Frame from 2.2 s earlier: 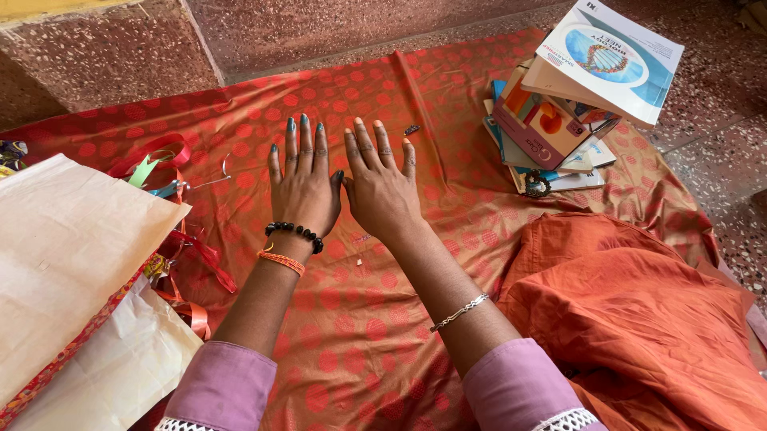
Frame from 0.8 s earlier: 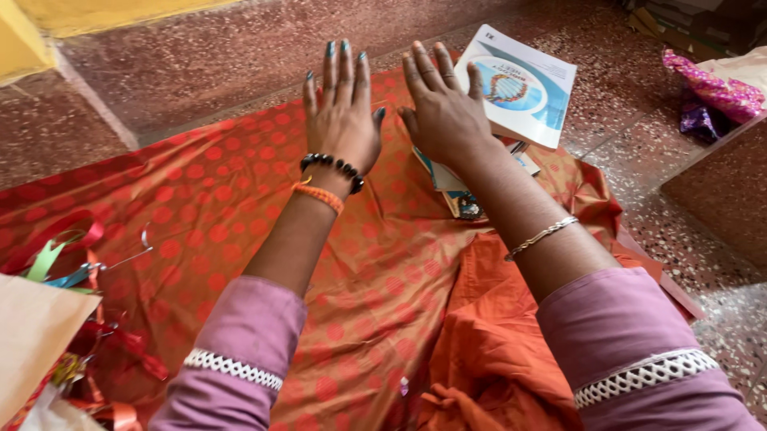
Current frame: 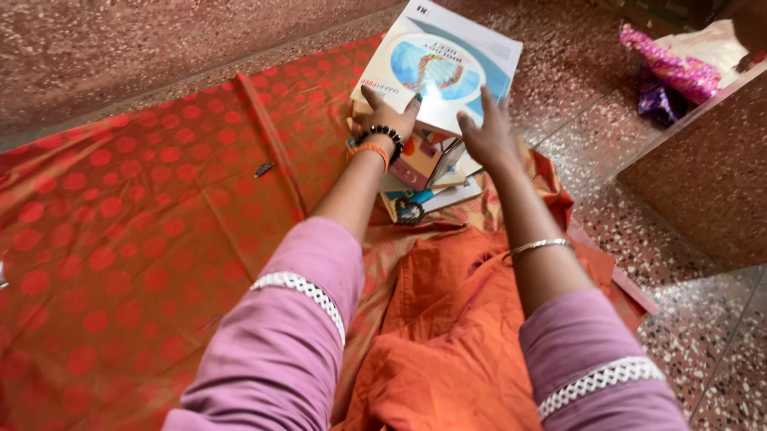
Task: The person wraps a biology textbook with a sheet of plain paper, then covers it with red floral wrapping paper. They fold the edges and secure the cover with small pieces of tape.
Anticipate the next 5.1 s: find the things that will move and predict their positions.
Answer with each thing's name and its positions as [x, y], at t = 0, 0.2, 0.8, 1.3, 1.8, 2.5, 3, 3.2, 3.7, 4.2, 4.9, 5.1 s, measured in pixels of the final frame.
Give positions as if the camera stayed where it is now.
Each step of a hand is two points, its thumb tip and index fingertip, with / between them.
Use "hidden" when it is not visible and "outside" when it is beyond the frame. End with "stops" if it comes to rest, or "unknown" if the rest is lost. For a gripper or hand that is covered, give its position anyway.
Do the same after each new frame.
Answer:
biology textbook: [439, 69] [436, 67] [445, 59] [269, 74] [152, 213] [216, 328] [185, 329] [184, 327] [169, 304] [163, 301] stops
left hand: [422, 102]/[358, 81] [425, 103]/[366, 87] [387, 78]/[349, 27] [248, 68]/[189, 1] [60, 202]/[42, 147] [152, 322]/[148, 311] [218, 402]/[164, 363] [220, 424]/[172, 383] [164, 406]/[120, 375] [157, 406]/[120, 376] [172, 387]/[133, 358] [167, 389]/[129, 358]
right hand: [460, 117]/[487, 87] [480, 125]/[482, 100] [470, 103]/[497, 56] [372, 184]/[367, 107] [281, 244]/[249, 201] [208, 404]/[181, 368] [284, 335]/[286, 297] [279, 325]/[288, 293] [264, 327]/[270, 299] [191, 264]/[176, 236] [352, 321]/[334, 278] [307, 306]/[293, 280]

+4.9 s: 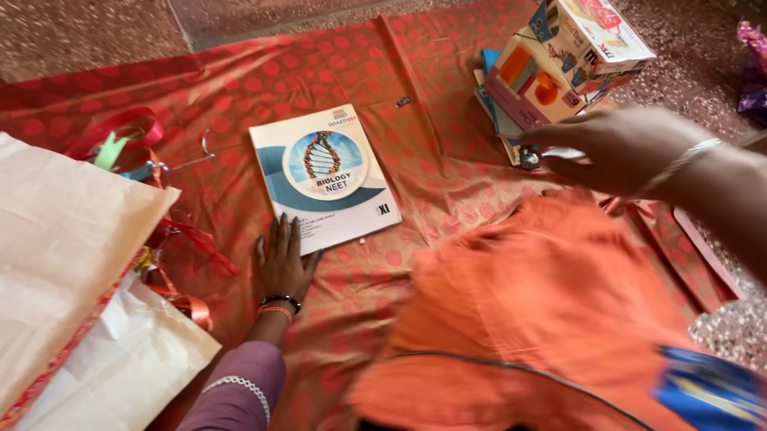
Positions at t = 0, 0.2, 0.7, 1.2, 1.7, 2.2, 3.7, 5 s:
biology textbook: [325, 177] [325, 177] [325, 177] [325, 177] [326, 169] [334, 181] [327, 176] [321, 149]
left hand: [318, 250]/[294, 220] [314, 251]/[291, 219] [306, 261]/[283, 229] [283, 250]/[287, 227] [346, 237]/[332, 210] [367, 238]/[358, 208] [311, 239]/[293, 217] [306, 224]/[281, 193]
right hand: [547, 174]/[529, 147] [486, 175]/[471, 158] [398, 196]/[383, 180] [365, 243]/[352, 199] [361, 254]/[353, 232] [387, 284]/[370, 281] [366, 229]/[363, 201] [353, 224]/[349, 184]

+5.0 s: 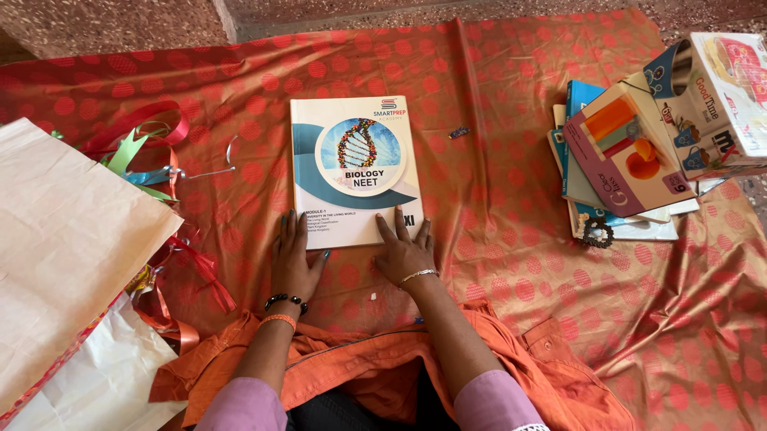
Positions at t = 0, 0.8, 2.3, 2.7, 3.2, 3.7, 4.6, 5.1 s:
red floral wrapping paper with plain back: [66, 239] [66, 239] [66, 239] [66, 239] outside outside [174, 297] [305, 228]
left hand: [324, 252]/[302, 213] [323, 269]/[305, 227] [254, 293]/[200, 238] [132, 357]/[52, 307] [40, 400]/[38, 349] outside/[26, 384] [305, 356]/[328, 330] [331, 364]/[340, 311]
right hand: [375, 262]/[380, 215] [374, 263]/[376, 217] [294, 280]/[280, 220] [211, 338]/[167, 277] [185, 378]/[145, 317] [194, 389]/[169, 320] [336, 281]/[354, 245] [431, 247]/[423, 240]

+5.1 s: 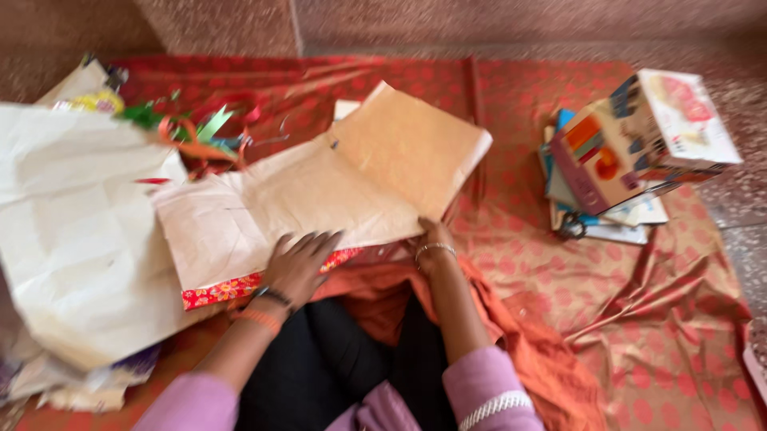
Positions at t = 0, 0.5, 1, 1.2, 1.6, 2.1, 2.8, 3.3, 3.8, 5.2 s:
red floral wrapping paper with plain back: [324, 192] [372, 166] [366, 160] [369, 159] [368, 163] [363, 164] [378, 166] [355, 145] [353, 159] [337, 153]
left hand: [326, 275]/[338, 232] [297, 203]/[308, 204] [290, 213]/[278, 193] [279, 202]/[245, 187] [275, 203]/[239, 191] [274, 208]/[237, 204] [276, 210]/[271, 181] [260, 192]/[249, 169] [275, 195]/[241, 163] [315, 228]/[321, 194]
right hand: [421, 218]/[417, 214] [445, 208]/[440, 203] [453, 205]/[444, 204] [464, 206]/[469, 202] [477, 208]/[497, 208] [474, 206]/[470, 205] [485, 195]/[483, 177] [492, 200]/[477, 197] [472, 200]/[478, 198] [411, 204]/[427, 197]

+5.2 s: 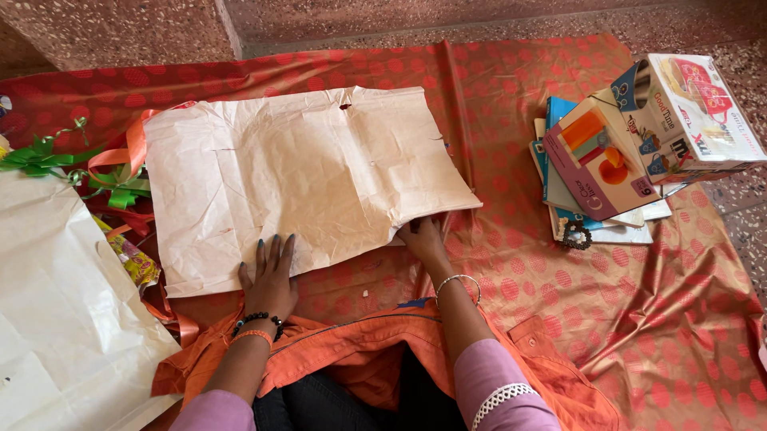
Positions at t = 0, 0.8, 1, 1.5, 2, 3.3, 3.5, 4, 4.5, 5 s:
biology textbook: hidden [391, 246] [392, 249] [400, 246] [536, 174] [445, 182] [394, 191] [344, 201] stops
red floral wrapping paper with plain back: [302, 186] [302, 184] [301, 187] [307, 190] [314, 188] [309, 207] [309, 207] [309, 207] [309, 207] [317, 202]
left hand: [289, 280]/[290, 238] [287, 274]/[287, 235] [287, 274]/[288, 235] [282, 277]/[288, 236] [285, 275]/[299, 239] [324, 285]/[296, 243] [315, 278]/[297, 241] [312, 281]/[286, 241] [267, 262]/[222, 225] [211, 277]/[165, 252]
right hand: [398, 227]/[415, 216] [398, 226]/[410, 226] [399, 228]/[410, 227] [435, 216]/[436, 208] [552, 230]/[563, 222] [514, 210]/[516, 214] [461, 217]/[466, 207] [393, 240]/[399, 221] [450, 236]/[463, 219] [478, 241]/[496, 237]

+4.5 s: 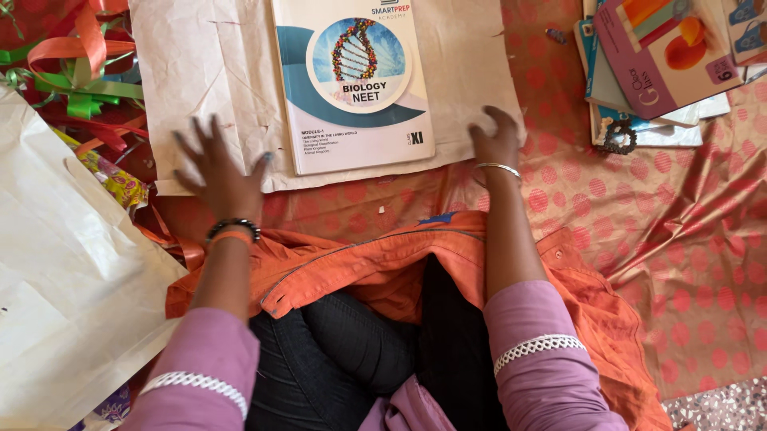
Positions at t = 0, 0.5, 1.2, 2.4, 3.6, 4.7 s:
red floral wrapping paper with plain back: [321, 84] [325, 79] [314, 57] [336, 86] [348, 89] [348, 89]
left hand: [270, 161]/[211, 117] [210, 178]/[152, 150] [210, 166]/[160, 150] [205, 160]/[175, 146] [304, 134]/[271, 108] [332, 163]/[293, 118]
right hand: [473, 130]/[489, 109] [504, 134]/[524, 131] [448, 127]/[454, 129] [498, 112]/[527, 73] [385, 182]/[379, 112] [370, 171]/[375, 104]

